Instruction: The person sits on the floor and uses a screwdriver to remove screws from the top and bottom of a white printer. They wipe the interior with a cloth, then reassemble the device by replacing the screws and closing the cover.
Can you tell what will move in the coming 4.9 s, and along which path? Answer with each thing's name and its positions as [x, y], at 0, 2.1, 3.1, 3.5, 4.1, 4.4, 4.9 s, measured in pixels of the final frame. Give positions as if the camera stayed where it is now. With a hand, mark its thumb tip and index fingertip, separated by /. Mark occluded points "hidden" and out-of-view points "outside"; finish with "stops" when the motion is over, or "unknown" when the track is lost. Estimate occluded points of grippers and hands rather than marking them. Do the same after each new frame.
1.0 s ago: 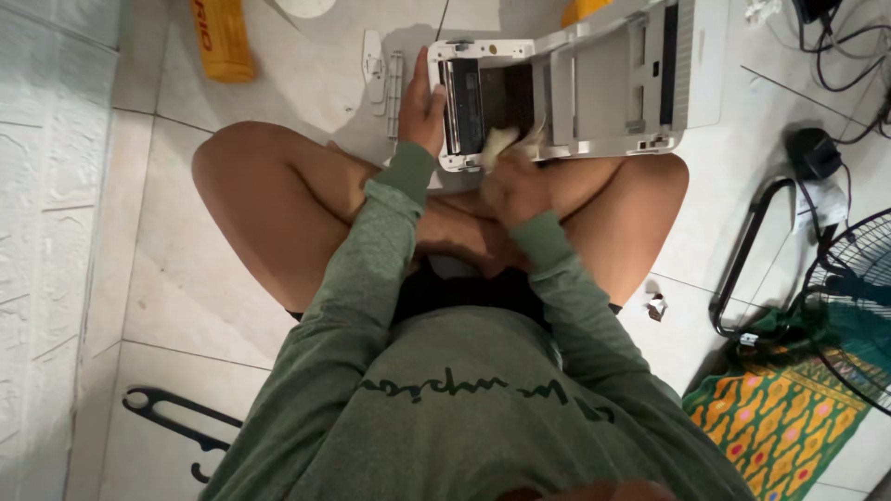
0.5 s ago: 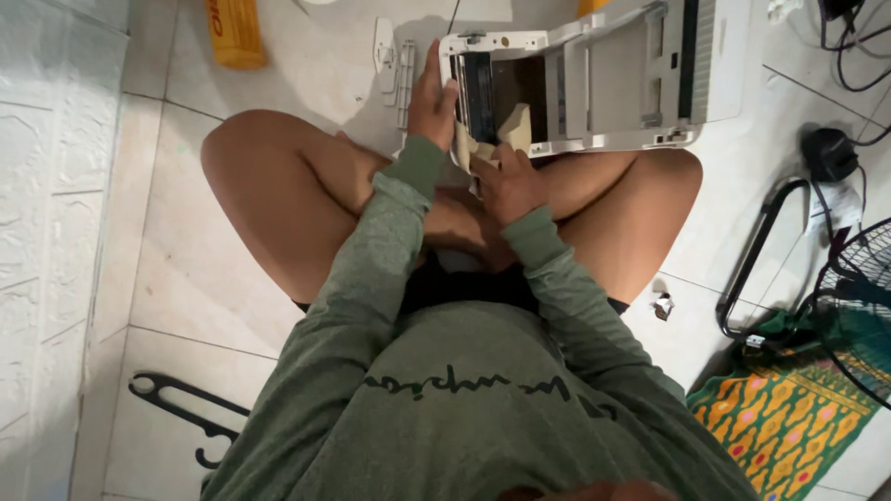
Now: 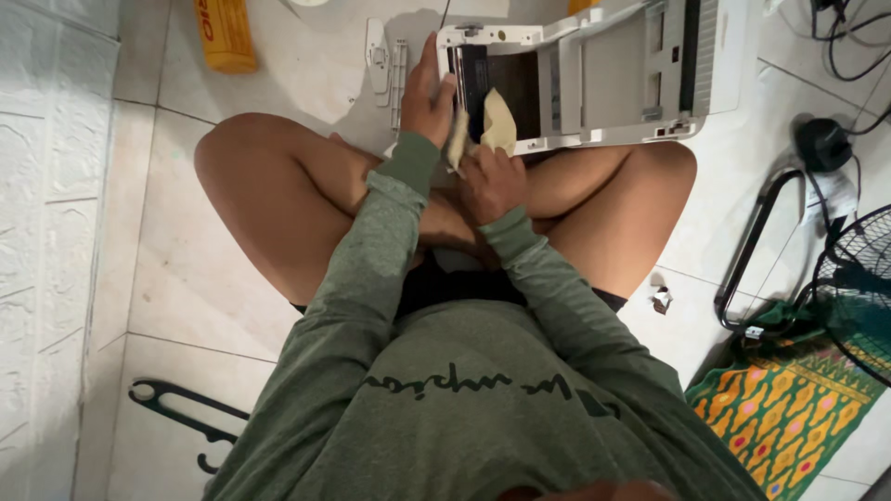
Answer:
white printer: [582, 77] [582, 73] [608, 64] [604, 80] [579, 87] [577, 83] [564, 70]
beige cloth: [490, 128] outside outside stops
small yellow and black screwdriver: hidden outside outside [553, 73] [540, 145] [781, 112] [739, 103]
left hand: [449, 79]/[429, 37] [470, 116]/[439, 32] [471, 111]/[435, 21] [477, 117]/[444, 32] [456, 106]/[432, 38] [450, 106]/[424, 37] [437, 86]/[414, 62]
right hand: [463, 173]/[461, 155] outside outside [552, 99]/[538, 93] [560, 157]/[561, 150] [709, 111]/[760, 107] [692, 95]/[710, 108]

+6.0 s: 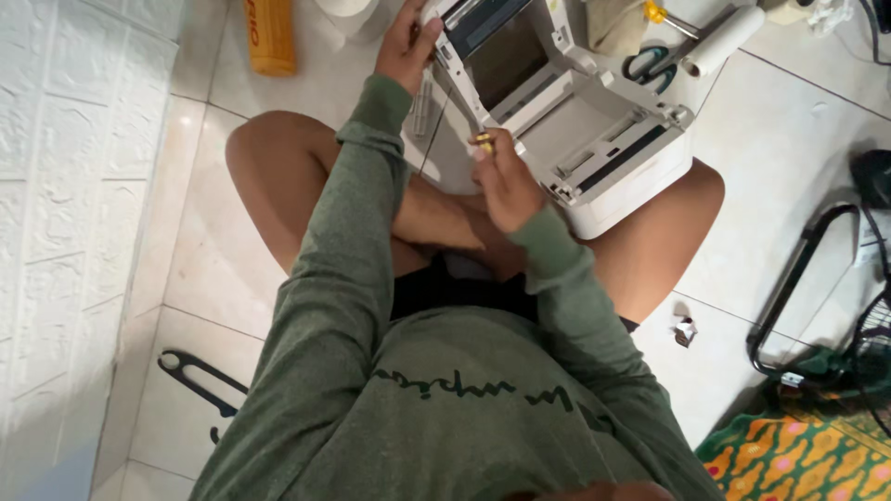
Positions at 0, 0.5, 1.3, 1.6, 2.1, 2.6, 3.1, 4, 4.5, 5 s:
white printer: [560, 111] [559, 109] [559, 101] [558, 100] [558, 99] [554, 88] [556, 90] [563, 88] [558, 81] [562, 81]
small yellow and black screwdriver: [482, 139] [487, 127] [474, 64] [465, 56] [462, 52] [452, 43] [447, 46] [450, 35] [459, 35] [449, 31]
left hand: [433, 31]/outside [429, 24]/outside [416, 24]/outside [417, 23]/outside [415, 22]/outside [411, 16]/outside [412, 17]/outside [421, 30]/outside [445, 48]/outside [449, 49]/outside
right hand: [482, 153]/[477, 141] [486, 137]/[492, 120] [475, 73]/[477, 55] [467, 65]/[469, 49] [462, 59]/[462, 62] [451, 46]/[458, 61] [445, 56]/[463, 64] [465, 54]/[472, 48] [457, 30]/[468, 44] [453, 31]/[463, 41]

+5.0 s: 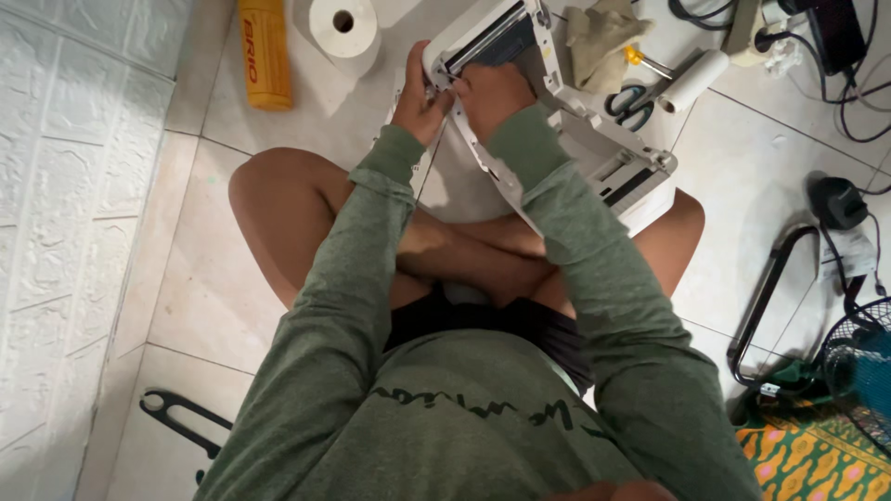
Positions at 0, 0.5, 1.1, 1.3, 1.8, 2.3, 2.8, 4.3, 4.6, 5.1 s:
small yellow and black screwdriver: [455, 81] [452, 79] [481, 99] [480, 97] [480, 109] [474, 102] [473, 98] [457, 83] [466, 84] [467, 83]
right hand: [456, 80]/[465, 88] [462, 98]/[468, 91] [478, 98]/[481, 90] [472, 94]/[471, 89] [479, 121]/[480, 99] [480, 121]/[478, 101] [479, 105]/[477, 112] [467, 102]/[476, 102] [479, 95]/[477, 87] [470, 77]/[482, 95]

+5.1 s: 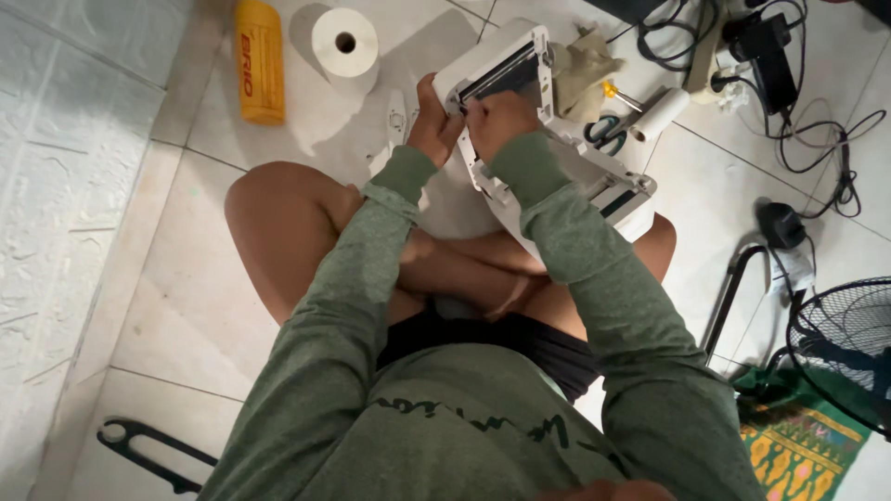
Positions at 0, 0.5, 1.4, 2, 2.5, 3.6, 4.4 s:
small yellow and black screwdriver: [466, 109] [467, 121] [495, 126] [490, 131] [485, 128] stops
left hand: [455, 119]/[435, 76] [459, 121]/[437, 77] [466, 118]/[444, 69] [468, 124]/[449, 71] [468, 125]/[445, 73] [475, 125]/[456, 78] [473, 126]/[452, 79]
right hand: [470, 104]/[479, 121] [467, 121]/[473, 131] [508, 116]/[489, 133] [481, 124]/[479, 133] [479, 124]/[487, 135] [487, 124]/[495, 132] [493, 144]/[496, 135]

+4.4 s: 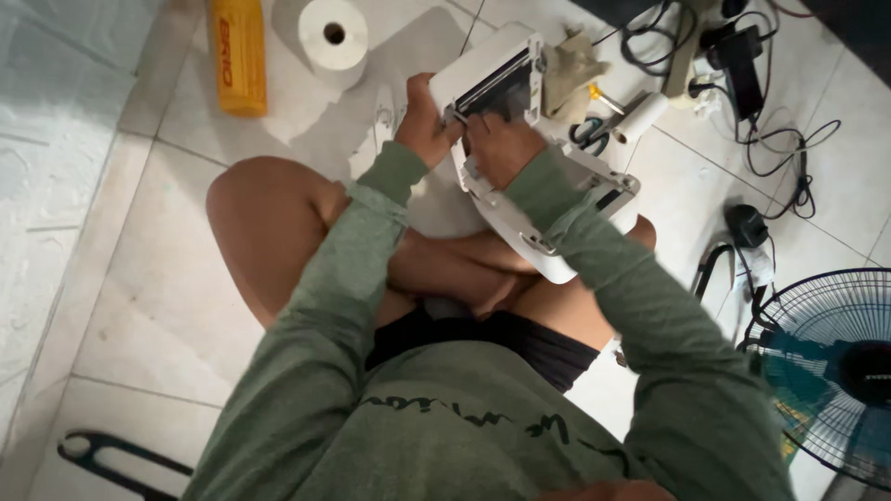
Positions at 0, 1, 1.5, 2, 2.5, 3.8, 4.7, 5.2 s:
small yellow and black screwdriver: [464, 121] [486, 136] [473, 136] stops
left hand: [455, 124]/[434, 76] [428, 88]/[429, 71] [433, 83]/[434, 71] [434, 85]/[437, 72] stops
right hand: [476, 143]/[479, 133] [486, 140]/[483, 128] [476, 136]/[468, 149] [469, 132]/[472, 151] [475, 123]/[472, 140] [471, 135]/[471, 150] [473, 130]/[485, 145] [471, 133]/[484, 144]

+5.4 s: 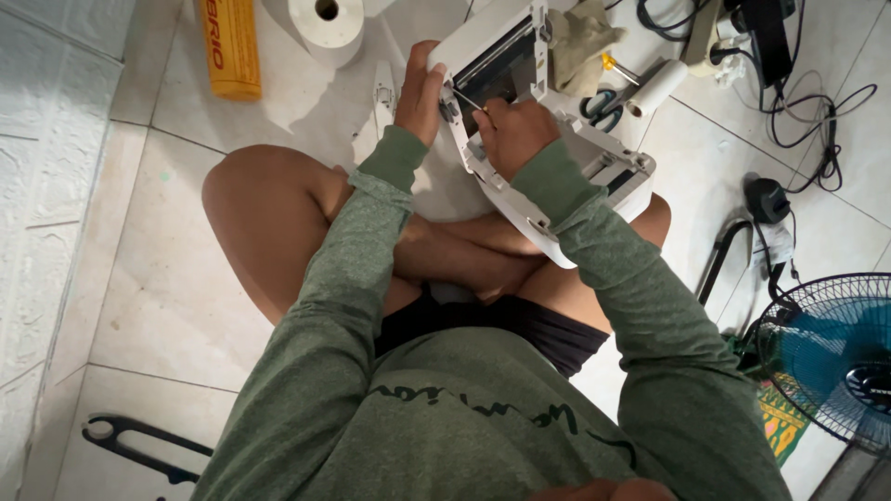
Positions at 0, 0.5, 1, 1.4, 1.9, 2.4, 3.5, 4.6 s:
white printer: [546, 125] [543, 123] [542, 122] [544, 123] [545, 124] [546, 125] [535, 121] [515, 142]
small yellow and black screwdriver: [482, 110] [478, 129] [471, 111] [475, 115] [466, 114] [466, 110] [513, 142] [494, 149]
left hand: [437, 67]/[444, 48] [443, 67]/[443, 42] [446, 57]/[451, 39] [446, 60]/[451, 43] [447, 63]/[450, 43] [447, 63]/[451, 43] [444, 65]/[418, 32] [428, 129]/[407, 79]
right hand: [477, 116]/[493, 123] [474, 131]/[487, 133] [472, 105]/[466, 126] [471, 114]/[483, 128] [464, 118]/[476, 129] [467, 124]/[481, 129] [510, 154]/[509, 132] [498, 157]/[493, 155]

